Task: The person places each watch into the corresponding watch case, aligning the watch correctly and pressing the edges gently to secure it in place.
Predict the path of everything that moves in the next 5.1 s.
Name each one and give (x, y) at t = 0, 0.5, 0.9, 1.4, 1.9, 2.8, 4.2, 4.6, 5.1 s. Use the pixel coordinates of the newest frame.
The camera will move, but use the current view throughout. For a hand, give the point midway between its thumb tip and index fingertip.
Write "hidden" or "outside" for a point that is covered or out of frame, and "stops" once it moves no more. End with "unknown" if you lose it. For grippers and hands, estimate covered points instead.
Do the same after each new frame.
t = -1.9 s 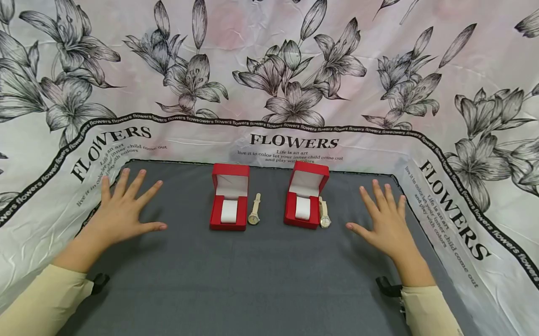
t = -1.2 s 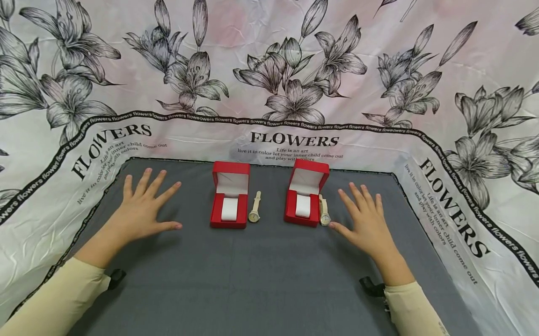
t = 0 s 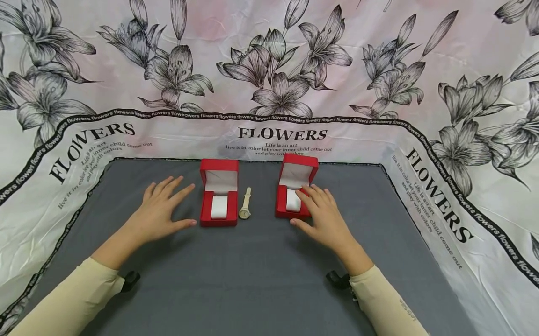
white watch cushion: (219, 206) (219, 206) (219, 206) (219, 206) (219, 206) (219, 206) (215, 196) (216, 199) (218, 209)
cream strap wristwatch: (245, 209) (245, 209) (245, 209) (245, 209) (245, 209) (245, 209) (244, 209) (250, 209) (264, 214)
left hand: (200, 203) (208, 205) (217, 205) (223, 204) (223, 205) (224, 204) (221, 194) (222, 198) (223, 209)
right hand: (298, 207) (286, 209) (277, 211) (268, 211) (260, 212) (254, 211) (250, 209) (257, 210) (270, 216)

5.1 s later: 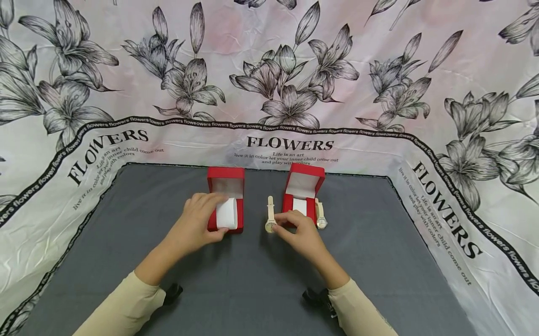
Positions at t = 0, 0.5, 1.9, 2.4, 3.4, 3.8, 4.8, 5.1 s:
white watch cushion: (227, 214) (234, 222) (249, 237) (252, 240) (251, 228) stops
cream strap wristwatch: (271, 221) (279, 226) (265, 234) (262, 234) (256, 220) stops
left hand: (231, 214) (239, 221) (253, 236) (256, 238) (254, 228) stops
right hand: (276, 223) (285, 228) (271, 234) (270, 235) (267, 230) (267, 230) (269, 234) (269, 236)

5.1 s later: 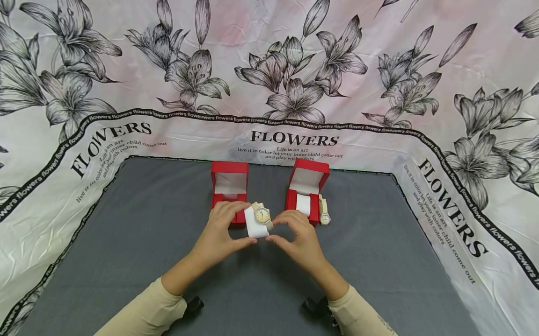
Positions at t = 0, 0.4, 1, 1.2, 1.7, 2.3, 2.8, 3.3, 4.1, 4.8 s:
cream strap wristwatch: (262, 216) (262, 216) (262, 216) (262, 216) (260, 218) (263, 227) stops

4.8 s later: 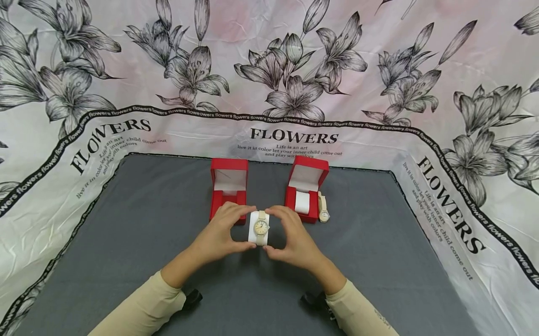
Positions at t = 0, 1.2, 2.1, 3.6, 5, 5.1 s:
white watch cushion: (259, 228) (259, 226) (248, 219) (232, 202) (228, 202) (227, 202)
cream strap wristwatch: (261, 228) (260, 225) (251, 217) (234, 199) (229, 199) (229, 199)
left hand: (260, 227) (260, 225) (249, 217) (232, 200) stops
right hand: (270, 229) (270, 227) (261, 217) (242, 199) (238, 201) (238, 202)

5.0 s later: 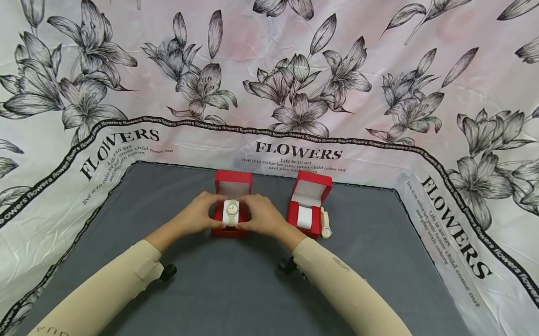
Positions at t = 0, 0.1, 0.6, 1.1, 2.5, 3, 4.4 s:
left hand: (232, 212) (232, 212) (233, 213) (233, 214) (229, 212) (218, 200) (222, 178)
right hand: (241, 212) (241, 212) (242, 213) (241, 213) (248, 210) (259, 201) (255, 182)

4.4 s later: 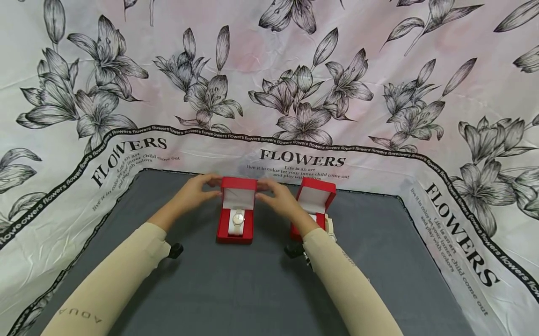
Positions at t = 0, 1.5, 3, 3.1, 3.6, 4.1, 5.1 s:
red hinged watch box: (237, 209) (237, 213) (236, 216) (236, 216) (236, 219) stops
left hand: (227, 184) (227, 195) (229, 201) (228, 201) (227, 207) (227, 211) (229, 220)
right hand: (260, 188) (259, 197) (259, 204) (258, 205) (257, 209) (257, 212) (258, 221)

